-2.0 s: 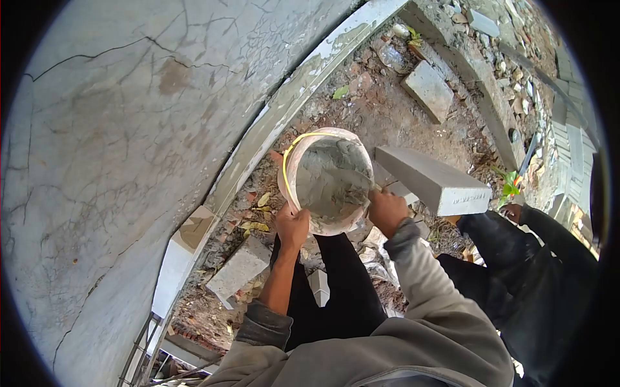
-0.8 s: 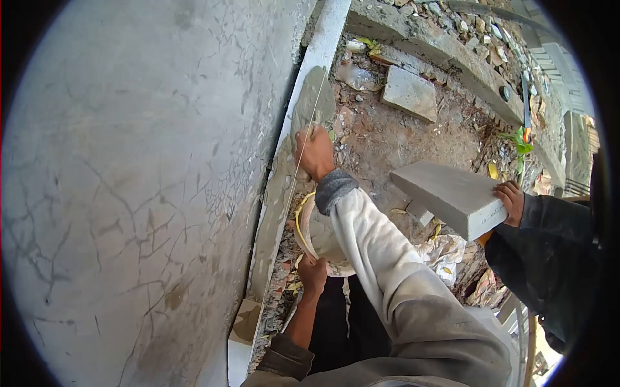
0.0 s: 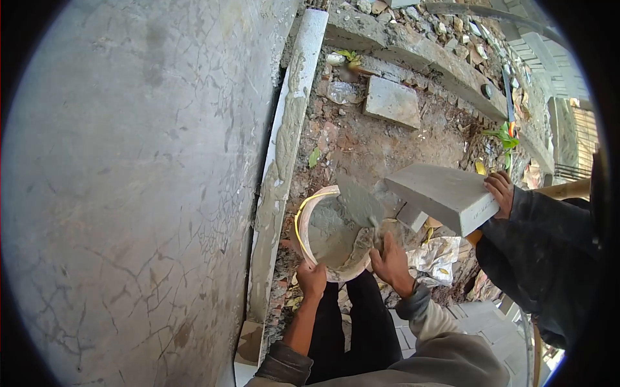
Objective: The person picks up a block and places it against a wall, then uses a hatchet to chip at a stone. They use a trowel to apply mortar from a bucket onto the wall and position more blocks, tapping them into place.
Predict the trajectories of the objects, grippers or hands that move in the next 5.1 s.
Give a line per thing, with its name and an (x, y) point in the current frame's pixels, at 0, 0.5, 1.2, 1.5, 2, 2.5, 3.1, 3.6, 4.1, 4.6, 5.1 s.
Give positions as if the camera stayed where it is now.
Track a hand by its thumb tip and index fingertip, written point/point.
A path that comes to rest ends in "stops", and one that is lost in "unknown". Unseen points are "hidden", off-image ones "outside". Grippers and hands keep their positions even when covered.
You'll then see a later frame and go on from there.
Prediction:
pink mortar bucket with yellow handle: (335, 233) (350, 214) (336, 199) (337, 200) (338, 204) (342, 213) (335, 235) (329, 257) (342, 246) (365, 226) (351, 226)
mortar trowel with wooden handle: (366, 213) (350, 237) (321, 81) (324, 36) (316, 29) (327, 44) (316, 134) (302, 208) (374, 248) (370, 243) (350, 259)
left hand: (321, 263)/(319, 258) (335, 243)/(332, 240) (339, 230)/(334, 220) (336, 237)/(329, 227) (340, 240)/(335, 234) (335, 251)/(332, 246) (328, 272)/(324, 264) (323, 289)/(319, 281) (333, 270)/(330, 264) (350, 248)/(350, 241) (328, 295)/(325, 291)
right hand: (374, 249)/(379, 238) (373, 250)/(370, 244) (312, 110)/(318, 108) (309, 54)/(318, 57) (302, 44)/(309, 53) (333, 43)/(328, 51) (337, 162)/(329, 165) (329, 235)/(326, 230) (391, 270)/(390, 260) (380, 256)/(380, 253) (365, 281)/(363, 280)

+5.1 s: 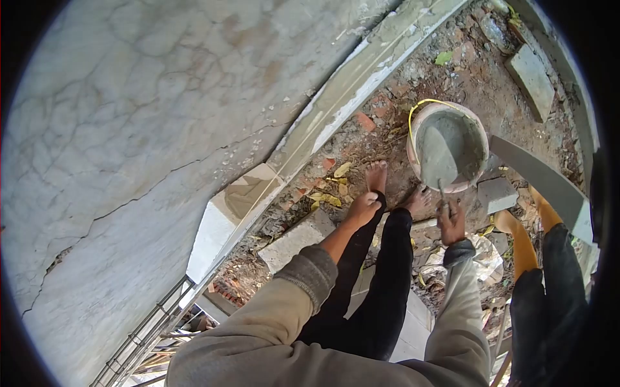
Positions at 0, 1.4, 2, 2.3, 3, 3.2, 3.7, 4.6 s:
mortar trowel with wooden handle: (440, 171) (382, 190) (432, 157) stops
large pale concrete block: (544, 184) (544, 184) (544, 184) (544, 184) (555, 198) (529, 207) (575, 222) hidden
left hand: (378, 203)/(375, 196) (325, 252)/(327, 251) (331, 235)/(331, 234) (339, 223)/(340, 221) (591, 227)/(587, 181) (552, 164)/(544, 154) unknown
right hand: (440, 210)/(439, 207) (377, 226)/(384, 216) (438, 167)/(429, 168) (444, 184)/(434, 190) (578, 204)/(582, 187) (562, 200)/(560, 187) unknown

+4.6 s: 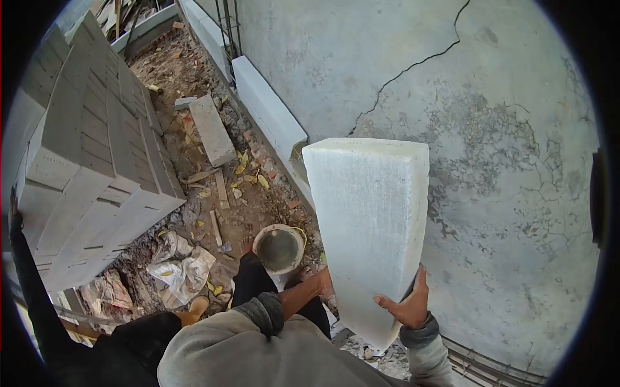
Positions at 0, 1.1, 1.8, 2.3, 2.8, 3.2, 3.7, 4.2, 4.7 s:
large pale concrete block: (368, 232) (340, 197) (331, 196) (329, 195) (326, 190) (324, 190) (332, 198) (337, 205) (346, 220)
left hand: (349, 261)/(365, 270) (280, 371)/(280, 369) (298, 374)/(298, 373) (298, 372)/(298, 371) (298, 373)/(298, 373) (272, 299)/(266, 299) (345, 207)/(322, 201) stops
right hand: (374, 302)/(407, 262) (346, 218)/(351, 185) (333, 211)/(337, 181) (331, 209)/(336, 179) (330, 206)/(335, 176) (329, 206)/(337, 178) (357, 247)/(361, 223) (360, 249)/(371, 233) (355, 265)/(365, 262)

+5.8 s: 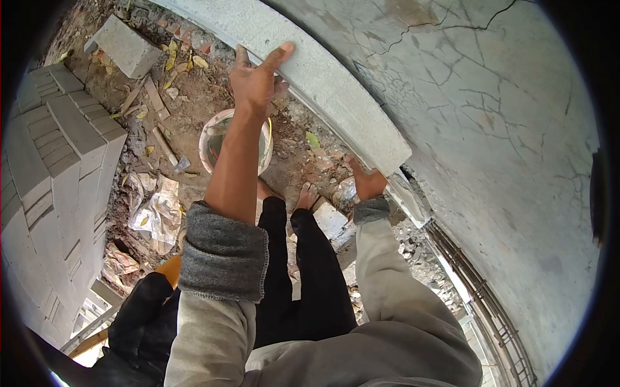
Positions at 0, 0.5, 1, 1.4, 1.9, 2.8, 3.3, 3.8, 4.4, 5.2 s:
large pale concrete block: (315, 82) (324, 79) (284, 51) (287, 51) (290, 59) (294, 60) (292, 60) (296, 63) (286, 55) (287, 55)
left hand: (289, 50)/(245, 51) (286, 51)/(242, 55) (281, 46)/(240, 50) (284, 45)/(244, 48) (291, 45)/(245, 47) (288, 44)/(251, 40) (290, 47)/(249, 46) stops
right hand: (356, 157)/(376, 147) (359, 174)/(364, 162) (415, 179)/(405, 179) (394, 160)/(401, 162) (391, 156)/(400, 154) (384, 165)/(395, 164) (386, 157)/(395, 157) (386, 154)/(392, 155) (395, 157)/(397, 161) (407, 165)/(399, 167)

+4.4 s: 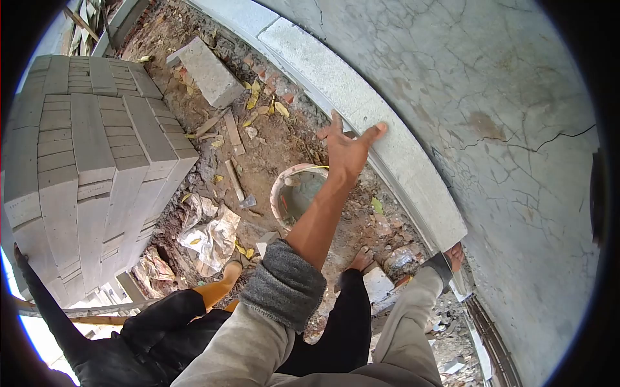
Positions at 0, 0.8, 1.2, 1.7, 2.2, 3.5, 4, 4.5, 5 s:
large pale concrete block: (370, 126) (372, 127) (375, 106) (375, 106) (375, 106) (375, 130) (377, 134) (378, 137) (379, 140)
hatchet with wooden handle: (238, 185) (238, 185) (238, 185) (234, 189) (222, 235) (435, 249) (410, 291) (414, 283) (412, 279)
left hand: (380, 126)/(345, 113) (382, 126)/(342, 116) (245, 195)/(247, 197) (241, 195)/(232, 193) (216, 247)/(224, 220) (410, 181)/(392, 174) (420, 185)/(395, 171) (424, 186)/(387, 161) (424, 188)/(382, 163)
right hand: (451, 232)/(452, 236) (461, 241)/(454, 243) (351, 267)/(346, 272) (319, 257)/(321, 259) (265, 235)/(266, 216) (423, 288)/(425, 280) (406, 329)/(399, 320) (425, 281)/(413, 276) (424, 277)/(411, 273)

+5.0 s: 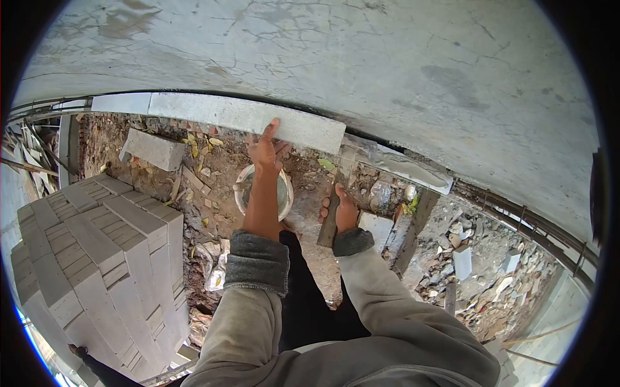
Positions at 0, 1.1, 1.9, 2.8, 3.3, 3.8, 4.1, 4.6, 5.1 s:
pink mortar bucket with yellow handle: (263, 193) (263, 193) (263, 193) (263, 193) (263, 193) (274, 204) (272, 212) (317, 221) (317, 236)
mortar trowel with wooden handle: (245, 188) (245, 188) (245, 188) (245, 188) (245, 188) (278, 213) (288, 211) (316, 243) (355, 173)
large pale concrete block: (250, 117) (232, 107) (247, 113) (255, 113) stops
hatchet with wooden handle: (337, 193) (201, 112) (267, 147) (337, 222) (331, 197) stops
left hand: (276, 123)/(256, 130) (266, 123)/(260, 122) (272, 123)/(267, 123) (251, 171)/(256, 173) (234, 179)/(234, 179) (257, 207)/(257, 203) (252, 225)/(250, 226) (292, 250)/(294, 248) (306, 263)/(302, 258)
right hand: (340, 185)/(329, 190) (224, 139)/(206, 111) (291, 190)/(277, 154) (330, 235)/(338, 221) (251, 188)/(250, 200) (285, 232)/(292, 223) (297, 228)/(299, 218) (340, 257)/(340, 250) (342, 209)/(350, 199)

